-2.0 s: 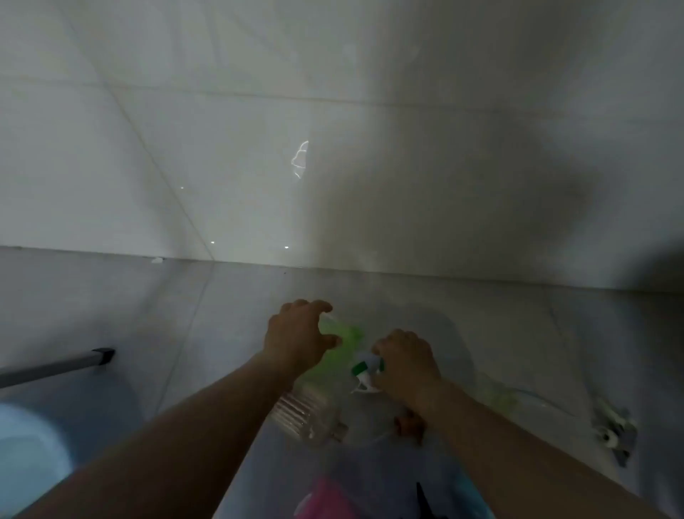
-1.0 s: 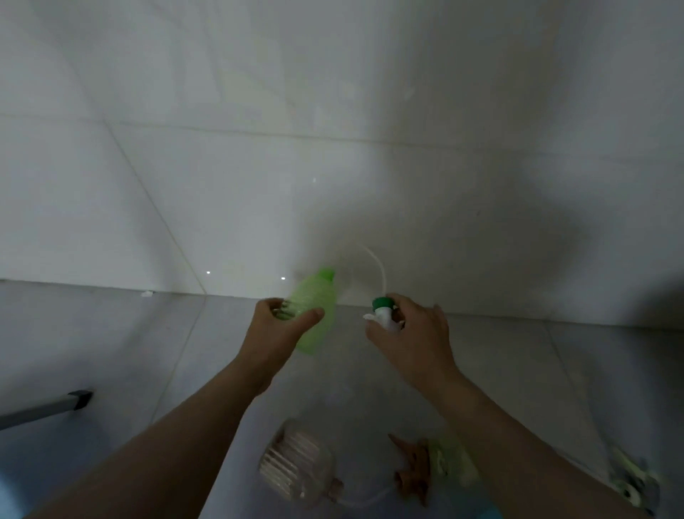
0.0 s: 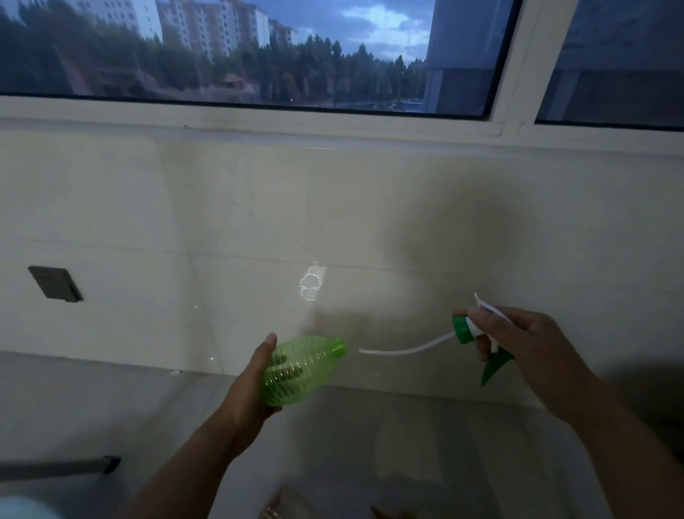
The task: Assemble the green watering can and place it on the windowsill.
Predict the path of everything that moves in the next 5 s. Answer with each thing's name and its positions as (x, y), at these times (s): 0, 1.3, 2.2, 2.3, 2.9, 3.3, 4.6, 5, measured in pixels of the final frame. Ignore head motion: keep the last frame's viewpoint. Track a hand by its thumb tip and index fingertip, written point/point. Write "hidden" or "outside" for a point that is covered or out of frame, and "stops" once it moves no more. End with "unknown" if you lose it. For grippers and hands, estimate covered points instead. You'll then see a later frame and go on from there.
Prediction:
green ribbed bottle: (301, 368) (373, 351) (377, 335) (378, 337) (385, 354) (405, 351) (381, 187) (357, 91)
white and green spray head: (483, 331) (455, 339) (464, 330) (464, 334) (475, 346) (492, 354) (373, 85) outside
left hand: (276, 338)/(293, 355) (354, 306)/(368, 323) (376, 376)/(358, 301) (376, 378)/(360, 304) (365, 325)/(367, 335) (389, 348)/(379, 321) (372, 182)/(383, 197) (343, 91)/(341, 74)
right hand: (477, 307)/(469, 342) (431, 344)/(423, 335) (433, 329)/(431, 324) (432, 330)/(432, 332) (451, 371)/(443, 334) (455, 321)/(456, 350) (367, 221)/(396, 155) (349, 117)/(374, 71)

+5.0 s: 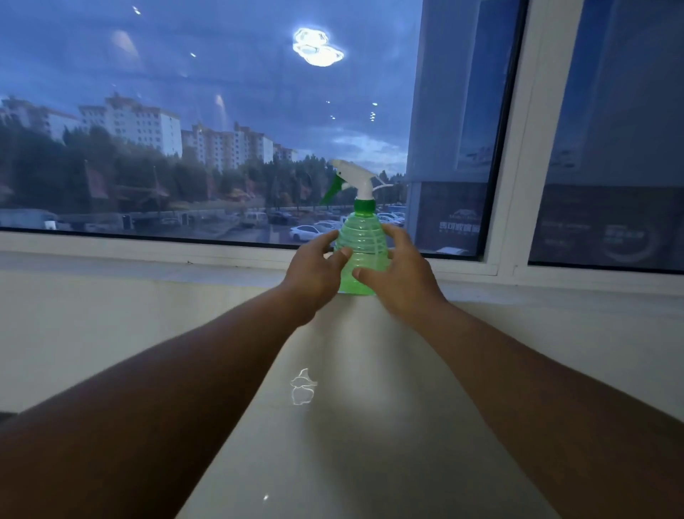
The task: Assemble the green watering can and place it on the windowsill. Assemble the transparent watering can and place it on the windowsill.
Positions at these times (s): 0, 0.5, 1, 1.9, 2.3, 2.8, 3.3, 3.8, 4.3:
left hand: (348, 249)/(346, 231) (349, 262)/(344, 242) (370, 357)/(361, 316) outside outside outside outside outside outside/(371, 500)
right hand: (354, 271)/(377, 229) (344, 269)/(369, 229) (380, 337)/(406, 294) outside outside outside outside outside outside

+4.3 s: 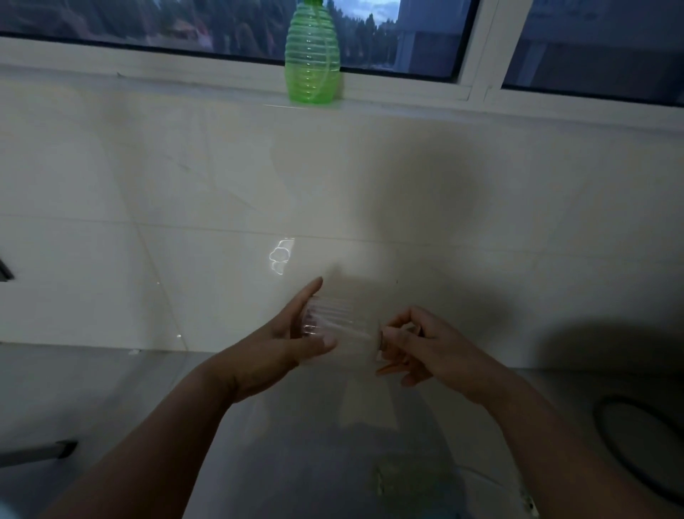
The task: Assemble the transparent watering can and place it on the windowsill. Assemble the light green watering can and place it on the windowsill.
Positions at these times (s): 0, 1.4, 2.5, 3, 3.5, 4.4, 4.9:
transparent bottle: (342, 337) (356, 328) (411, 35) (407, 55) (412, 59) (405, 83) (405, 83)
orange spray head: (400, 348) (410, 338) outside outside outside hidden hidden
left hand: (334, 344)/(324, 280) (351, 341)/(335, 289) (441, 95)/(391, 77) (406, 78)/(376, 78) (411, 93)/(374, 79) (461, 212)/(441, 180) (424, 408)/(408, 377)
right hand: (385, 330)/(387, 333) (403, 306)/(401, 322) (391, 58)/outside (402, 61)/(421, 47) (408, 65)/(425, 49) (464, 209)/(476, 199) (482, 412)/(479, 407)

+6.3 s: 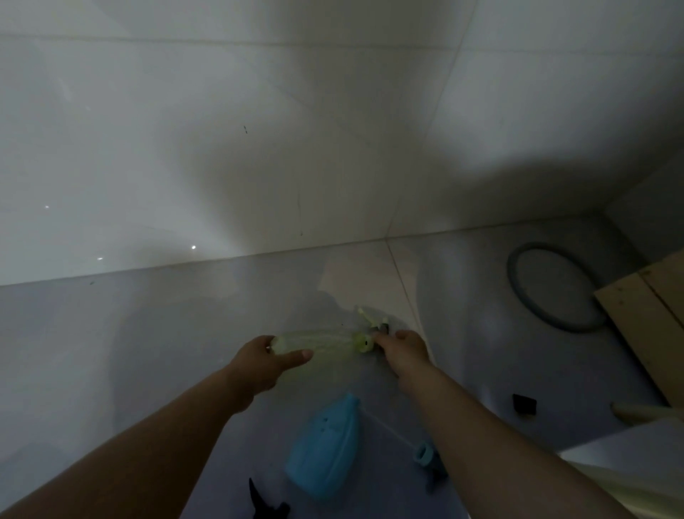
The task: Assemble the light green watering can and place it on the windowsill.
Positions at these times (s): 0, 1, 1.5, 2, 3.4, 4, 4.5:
light green bottle: (315, 351) (198, 254) outside outside outside hidden hidden
grey and light green spray head: (376, 331) (282, 174) hidden hidden hidden hidden hidden
left hand: (311, 353)/(288, 343) (195, 255)/(207, 239) outside/(29, 194) outside (106, 271)/outside unknown
right hand: (372, 333)/(379, 336) (320, 210)/(315, 211) (126, 100)/(140, 67) (130, 67)/(179, 121) outside unknown

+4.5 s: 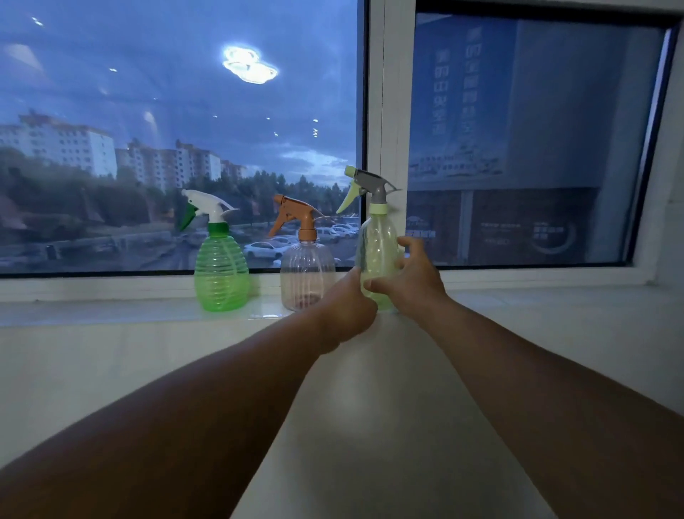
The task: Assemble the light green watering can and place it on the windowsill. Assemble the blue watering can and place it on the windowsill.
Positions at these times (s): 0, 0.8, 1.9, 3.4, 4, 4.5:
left hand: (369, 309)/(386, 273) (378, 298)/(400, 283) outside/(358, 467) outside outside outside
right hand: (363, 286)/(396, 240) (366, 283)/(413, 242) outside/(395, 457) outside outside outside

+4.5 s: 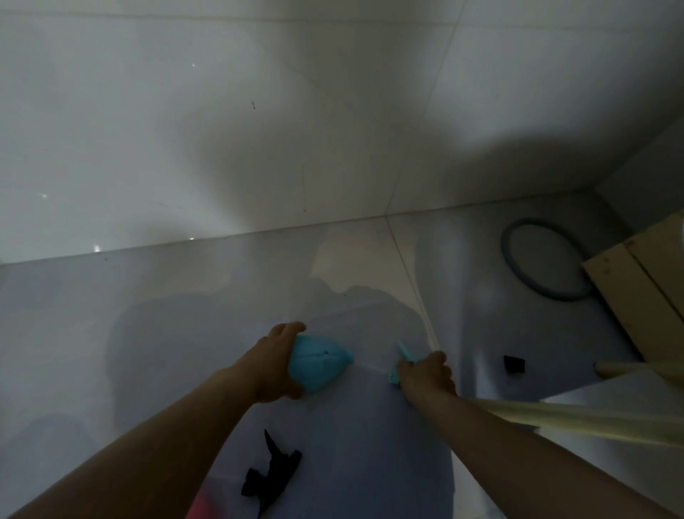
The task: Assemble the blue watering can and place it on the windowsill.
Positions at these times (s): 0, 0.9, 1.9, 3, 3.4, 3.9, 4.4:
blue bottle: (317, 363) (286, 309) (135, 219) hidden hidden outside outside
grey and blue spray head: (402, 367) (343, 290) (243, 156) hidden hidden hidden hidden
left hand: (302, 392)/(305, 323) (282, 338)/(275, 286) (144, 235)/(144, 181) outside unknown
right hand: (401, 362)/(431, 360) (340, 274)/(345, 283) (264, 177)/(276, 185) unknown

